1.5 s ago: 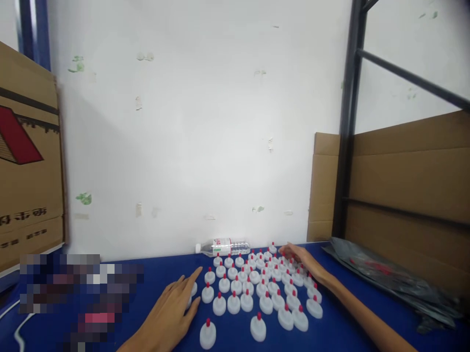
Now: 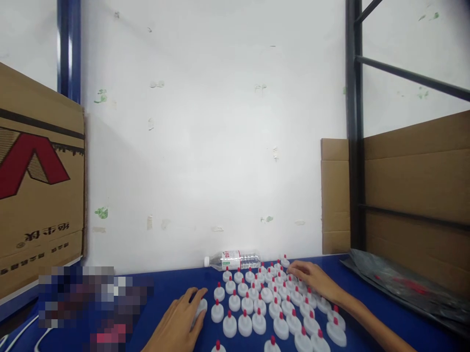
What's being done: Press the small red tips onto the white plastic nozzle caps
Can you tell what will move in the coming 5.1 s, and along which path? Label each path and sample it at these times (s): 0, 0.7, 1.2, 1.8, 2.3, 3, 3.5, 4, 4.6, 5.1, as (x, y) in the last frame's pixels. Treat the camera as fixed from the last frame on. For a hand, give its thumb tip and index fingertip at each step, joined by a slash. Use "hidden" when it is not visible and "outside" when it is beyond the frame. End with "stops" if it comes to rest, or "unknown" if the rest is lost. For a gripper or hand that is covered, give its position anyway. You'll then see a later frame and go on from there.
left hand: (200, 310)/(207, 290) (201, 310)/(208, 291) (200, 310)/(207, 292) (200, 310)/(207, 292) (201, 312)/(208, 292) (206, 312)/(207, 283) (206, 314)/(208, 284) (206, 314)/(207, 285) (202, 310)/(210, 295) (202, 302)/(207, 318)
right hand: (289, 268)/(290, 277) (290, 267)/(290, 279) (297, 259)/(291, 271) (304, 253)/(289, 267) (287, 241)/(277, 244) (295, 256)/(287, 269) (291, 261)/(287, 275) (290, 261)/(286, 273) (291, 263)/(285, 269) (290, 262)/(285, 269)

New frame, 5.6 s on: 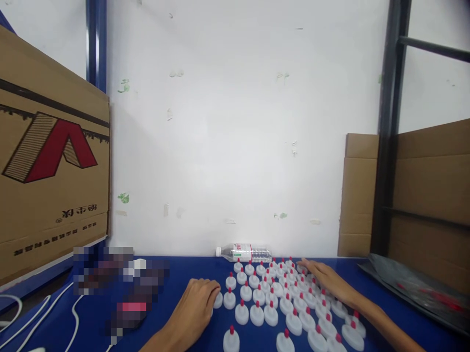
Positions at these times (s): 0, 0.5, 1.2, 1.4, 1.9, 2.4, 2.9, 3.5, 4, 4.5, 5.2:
white plastic nozzle cap: hidden hidden (207, 310) (207, 310) (207, 310) hidden hidden hidden (197, 283) (204, 290) (244, 341)
left hand: (216, 286)/(222, 296) (217, 289)/(220, 299) (204, 268)/(203, 281) (205, 269)/(205, 283) (204, 269)/(203, 283) (208, 290)/(203, 306) (204, 284)/(200, 298) (203, 282)/(199, 296) (188, 279)/(197, 272) (200, 281)/(201, 282) (244, 321)/(233, 340)
right hand: (302, 260)/(297, 267) (302, 261)/(296, 266) (301, 262)/(295, 268) (301, 263)/(295, 269) (302, 261)/(296, 264) (306, 254)/(298, 263) (309, 249)/(300, 256) (283, 281)/(277, 287) outside/(182, 333) (256, 325)/(241, 311) outside/(241, 340)

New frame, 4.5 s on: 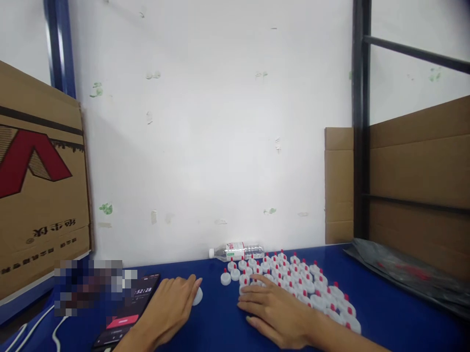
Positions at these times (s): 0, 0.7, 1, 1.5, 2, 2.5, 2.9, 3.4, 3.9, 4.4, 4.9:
white plastic nozzle cap: (197, 295) (238, 340) (239, 336) (234, 346) stops
white plastic nozzle cap: hidden hidden hidden hidden hidden hidden (243, 338) (242, 315) stops
left hand: (193, 287)/(195, 288) (237, 320)/(228, 341) (212, 294)/(206, 315) (213, 313)/(204, 326) (208, 299)/(204, 316) (215, 301)/(220, 306) (236, 333)/(232, 333) (220, 316)/(219, 332) (194, 289)/(198, 296) (193, 308)/(198, 312) (195, 320)/(203, 320)
right hand: (249, 323)/(235, 311) outside/(237, 339) outside/(230, 334) outside/(226, 333) (249, 300)/(254, 301) (249, 304)/(241, 304) (243, 336)/(248, 350) (249, 316)/(244, 326) (247, 323)/(232, 315) (250, 304)/(238, 282) (249, 306)/(240, 284)

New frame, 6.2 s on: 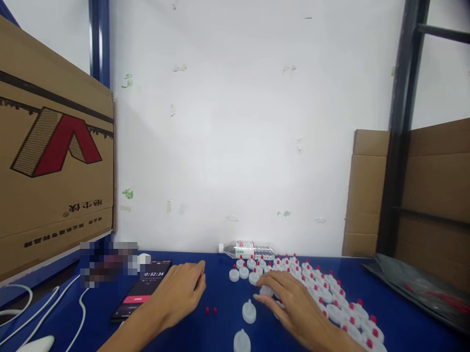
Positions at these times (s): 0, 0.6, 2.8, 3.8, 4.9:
white plastic nozzle cap: (266, 291) (251, 296) stops
white plastic nozzle cap: hidden hidden (248, 313) (259, 338) (257, 338)
left hand: (202, 272)/(201, 284) (201, 284)/(194, 298) (237, 288)/(222, 318) (187, 322)/(183, 323) (197, 316)/(198, 315)
right hand: (260, 295)/(256, 288) (265, 288)/(255, 293) (265, 320)/(258, 332) (257, 341)/(257, 341) (274, 279)/(280, 295)

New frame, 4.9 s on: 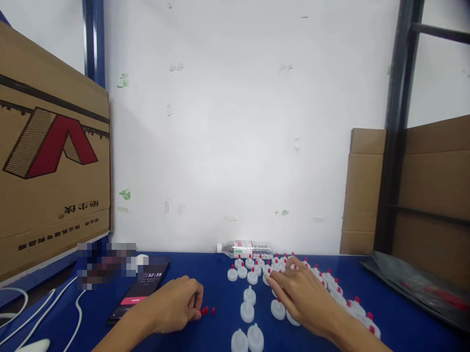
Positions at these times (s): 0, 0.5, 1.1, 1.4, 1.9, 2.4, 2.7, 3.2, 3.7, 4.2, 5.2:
white plastic nozzle cap: (278, 309) (277, 312) (267, 288) (259, 316) (253, 330) (278, 281) (273, 282) (267, 289) (264, 312) stops
small red tip: hidden hidden hidden (248, 316) (232, 297) (216, 279) (205, 289) (189, 304) (195, 315) stops
left hand: (195, 317)/(196, 316) (207, 277)/(197, 300) (215, 276)/(210, 296) (243, 330)/(237, 314) (253, 321)/(235, 341) (223, 267)/(208, 293) (204, 271)/(194, 291) (184, 306)/(183, 307) (189, 319)/(187, 322) (208, 272)/(197, 295) (242, 321)/(243, 327)
right hand: (271, 278)/(278, 294) (272, 301)/(279, 306) (266, 299)/(264, 287) (256, 317)/(251, 306) (256, 334)/(255, 320) (273, 276)/(269, 274) (271, 278)/(266, 278) (268, 292)/(262, 289) (263, 306)/(266, 311) (271, 280)/(271, 285) (251, 332)/(242, 306)

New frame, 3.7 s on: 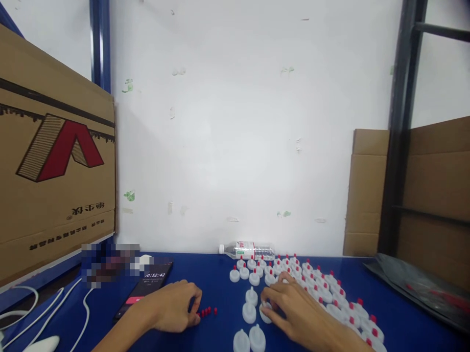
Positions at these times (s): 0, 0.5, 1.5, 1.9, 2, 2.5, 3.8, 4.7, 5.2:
white plastic nozzle cap: hidden hidden (257, 325) (273, 279) (275, 281) (266, 293) stops
white plastic nozzle cap: hidden hidden hidden hidden hidden hidden (253, 314) (272, 279) (270, 281)
small red tip: hidden hidden (247, 318) hidden hidden hidden hidden (195, 319) (195, 319)
left hand: (192, 318)/(191, 321) (210, 272)/(200, 295) (244, 321)/(245, 327) (219, 273)/(209, 300) (212, 272)/(200, 296) (180, 312)/(177, 310) (240, 327)/(238, 317) (209, 276)/(204, 288) (211, 284)/(216, 290)
right hand: (265, 307)/(268, 312) (273, 282)/(272, 286) (253, 332)/(244, 307) (270, 282)/(262, 277) (272, 279)/(268, 280) (267, 287)/(264, 289) (257, 330)/(252, 323) (275, 285)/(261, 276) (272, 281)/(261, 266)

